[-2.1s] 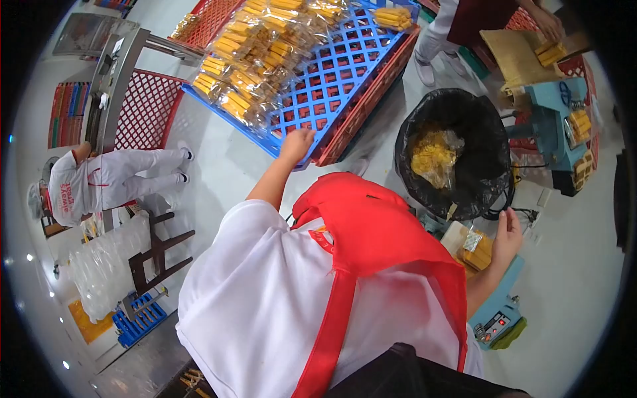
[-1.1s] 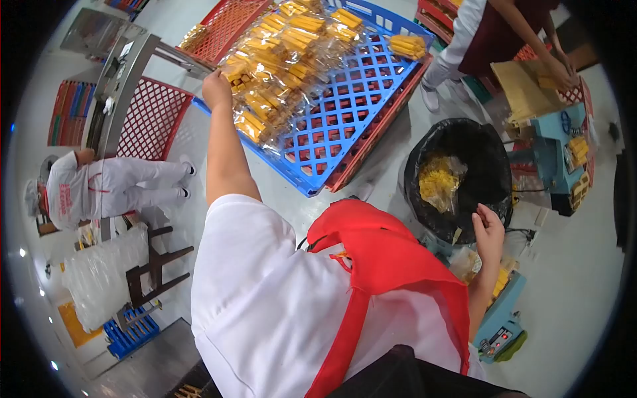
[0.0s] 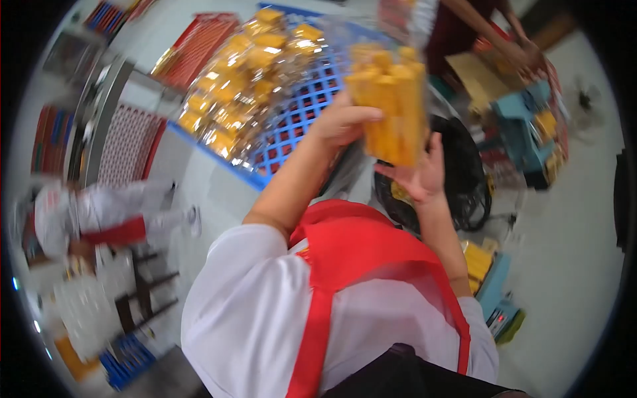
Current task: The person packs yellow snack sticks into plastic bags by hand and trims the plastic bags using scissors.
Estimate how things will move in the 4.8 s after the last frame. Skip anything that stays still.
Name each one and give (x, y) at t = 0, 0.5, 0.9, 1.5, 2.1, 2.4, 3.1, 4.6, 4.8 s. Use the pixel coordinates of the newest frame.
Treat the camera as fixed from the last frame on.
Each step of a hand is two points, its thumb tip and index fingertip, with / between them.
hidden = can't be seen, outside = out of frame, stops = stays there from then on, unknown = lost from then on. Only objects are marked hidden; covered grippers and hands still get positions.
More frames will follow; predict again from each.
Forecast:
clear plastic bag of yellow snack sticks: (390, 104) (444, 126) (433, 115) (441, 114) (479, 131) (476, 146) (516, 207) (506, 181) (504, 178)
green-handled scissors: hidden (476, 341) (476, 341) (476, 341) (476, 341) (476, 341) (476, 341) (511, 273) (510, 266)
left hand: (382, 115)/(389, 73) (439, 154)/(434, 73) (435, 127)/(421, 68) (427, 104)/(451, 100) (474, 171)/(469, 100) (478, 155)/(490, 122) (490, 217)/(508, 146) (492, 154)/(511, 133) (489, 151)/(509, 128)
right hand: (438, 133)/(399, 121) (467, 149)/(439, 126) (480, 160)/(456, 135) (490, 163)/(468, 139) (494, 173)/(481, 148) (479, 193)/(478, 160) (496, 225)/(513, 206) (494, 302)/(512, 273) (492, 295)/(510, 264)

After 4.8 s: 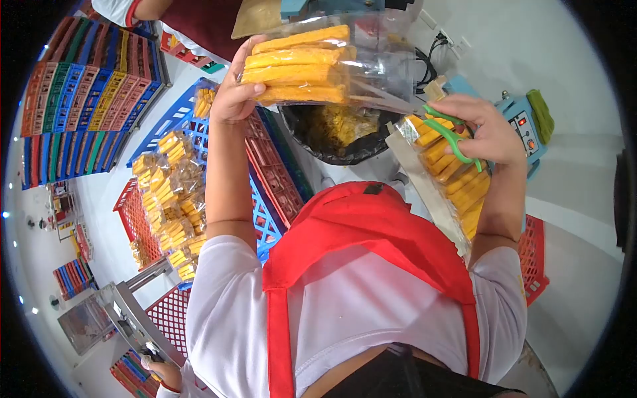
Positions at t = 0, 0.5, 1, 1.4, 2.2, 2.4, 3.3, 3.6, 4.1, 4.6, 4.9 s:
clear plastic bag of yellow snack sticks: (313, 68) (308, 65) (261, 62) (245, 71) (251, 79) (256, 77) (296, 77) (301, 67) (249, 109) (226, 102) (215, 107)
green-handled scissors: (424, 112) (412, 108) (363, 66) (334, 64) (364, 82) (397, 80) (466, 181) (479, 210) stops
left hand: (262, 86)/(265, 37) (262, 82)/(260, 36) (225, 91)/(213, 51) (212, 104)/(196, 64) (216, 108)/(204, 65) (222, 109)/(210, 65) (254, 120)/(265, 72) (289, 130)/(271, 74) (257, 167)/(208, 90) (239, 151)/(190, 92) (207, 150)/(180, 99)
right hand: (455, 149)/(431, 104) (439, 140)/(417, 101) (408, 75)/(381, 62) (370, 64)/(365, 62) (405, 86)/(398, 81) (428, 86)/(416, 78) (418, 133)/(448, 83) (303, 123)/(325, 51) (262, 161)/(253, 84) (278, 79)/(244, 103) (278, 69)/(242, 92)

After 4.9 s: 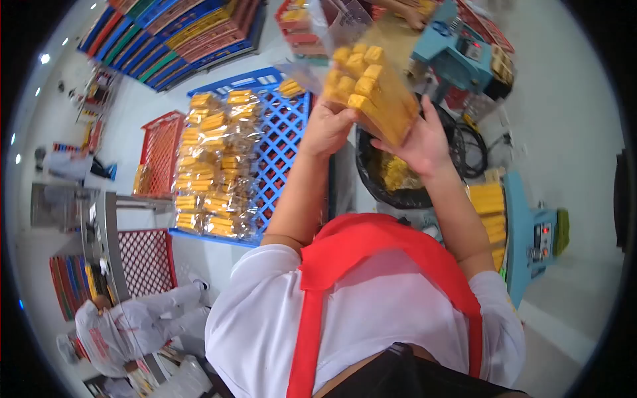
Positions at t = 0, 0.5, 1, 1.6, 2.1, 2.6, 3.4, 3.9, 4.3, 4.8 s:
clear plastic bag of yellow snack sticks: (370, 90) (349, 87) (361, 92) (357, 104) (345, 104) (336, 97) (321, 127) (373, 138) (403, 154) (420, 152)
left hand: (363, 114)/(346, 62) (314, 102)/(312, 73) (359, 124)/(344, 79) (346, 115)/(327, 82) (359, 128)/(306, 70) (309, 98)/(309, 74) (313, 147)/(286, 105) (372, 172)/(365, 102) (372, 129)/(404, 136) (390, 130)/(419, 136)
right hand: (427, 97)/(388, 94) (395, 100)/(366, 99) (408, 97)/(366, 103) (397, 87)/(360, 81) (390, 93)/(355, 95) (376, 98)/(350, 89) (342, 129)/(326, 115) (392, 163)/(388, 113) (418, 104)/(384, 99) (434, 123)/(414, 127)

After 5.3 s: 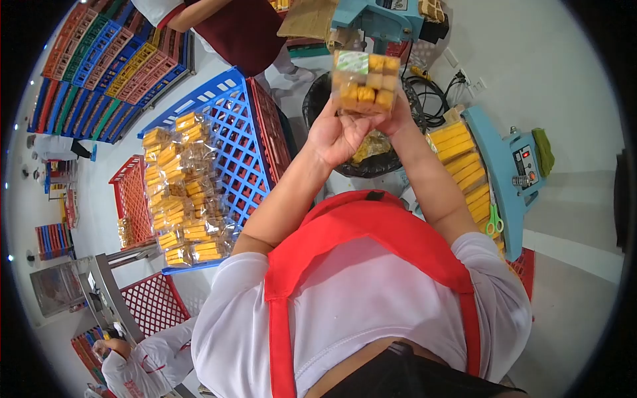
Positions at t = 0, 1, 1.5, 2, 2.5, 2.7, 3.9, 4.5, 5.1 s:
clear plastic bag of yellow snack sticks: (365, 83) (377, 70) (388, 71) (386, 107) (445, 158) (451, 169) (465, 170) (471, 165) (472, 167)
single yellow snack stick: hidden hidden hidden hidden hidden hidden hidden (508, 220) (485, 126)
left hand: (337, 93)/(375, 100) (339, 89)/(298, 57) (352, 116)/(350, 102) (331, 83)/(380, 81) (451, 154)/(470, 149) (466, 162)/(479, 166) (482, 143)/(483, 136) (472, 125)/(474, 121) (489, 134)/(490, 124)
right hand: (388, 75)/(363, 69) (395, 72)/(361, 62) (408, 69)/(370, 57) (469, 89)/(412, 48) (517, 172)/(510, 162) (507, 189)/(501, 186) (486, 190)/(487, 178) (515, 240)/(519, 232) (508, 185)/(518, 169)

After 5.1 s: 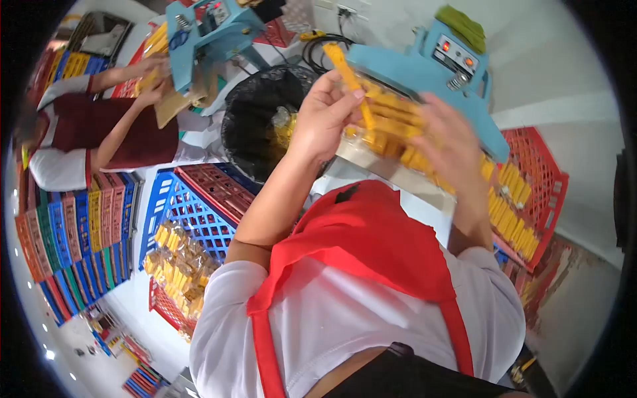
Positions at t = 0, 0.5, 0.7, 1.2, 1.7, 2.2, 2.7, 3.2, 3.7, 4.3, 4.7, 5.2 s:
green-handled scissors: (448, 139) (448, 139) (448, 140) (534, 166) (247, 161) (244, 171) (263, 152) (258, 175) (258, 176) (255, 164) (251, 161) (270, 158)
single yellow snack stick: (349, 85) (272, 97) (268, 100) (210, 140) (215, 162) (225, 174) (224, 179) (220, 190) (221, 193) (221, 193) (210, 198) (211, 178)
left hand: (359, 92)/(356, 75) (275, 103)/(276, 81) (269, 106)/(269, 86) (208, 146)/(207, 125) (221, 167)/(209, 151) (230, 178)/(223, 165) (224, 181)/(226, 168) (216, 189)/(222, 178) (218, 193)/(225, 182) (216, 193)/(224, 182) (204, 206)/(215, 183) (220, 191)/(210, 172)
right hand: (422, 132)/(419, 108) (456, 152)/(459, 133) (453, 151)/(454, 131) (520, 180)/(520, 156) (258, 194)/(250, 157) (251, 198)/(247, 176) (271, 174)/(264, 145) (275, 196)/(263, 164) (277, 200)/(267, 165) (274, 190)/(262, 157) (256, 196)/(252, 170) (279, 191)/(270, 167)

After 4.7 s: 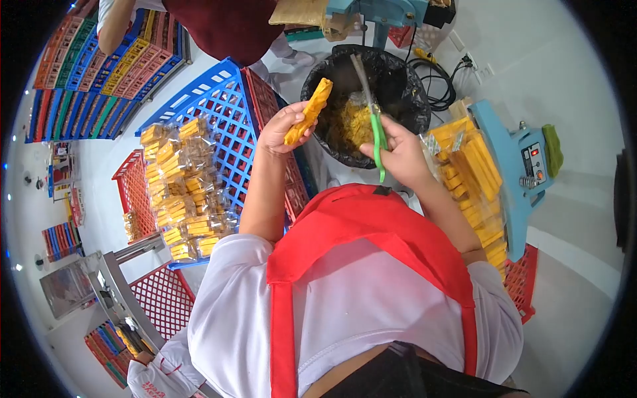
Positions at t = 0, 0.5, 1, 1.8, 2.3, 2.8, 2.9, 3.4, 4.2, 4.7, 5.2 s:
clear plastic bag of yellow snack sticks: (479, 171) (479, 171) (479, 171) (479, 171) (479, 171) (479, 172) (478, 172) (472, 170) (461, 170) (465, 172) (470, 173)
green-handled scissors: (374, 113) (386, 124) (538, 215) (495, 236) stops
single yellow snack stick: (310, 111) (322, 97) (356, 81) (518, 173) (541, 218) (500, 205) (492, 198) (483, 181) (476, 169) (475, 172) (485, 185)
left hand: (301, 113)/(322, 103) (323, 114)/(322, 91) (358, 93)/(356, 77) (500, 160)/(518, 161) (525, 164)/(543, 149) (478, 130)/(477, 119) (478, 136)/(479, 120) (475, 139)/(476, 121) unknown
right hand: (364, 144)/(370, 121) (378, 156)/(382, 131) (525, 222)/(536, 211) (539, 218)/(540, 205) (550, 248)/(550, 241) (517, 230)/(513, 224) (512, 222)/(507, 216) (503, 217)/(500, 202) (491, 196)/(490, 190) (489, 198)/(488, 190) (499, 208)/(499, 200)

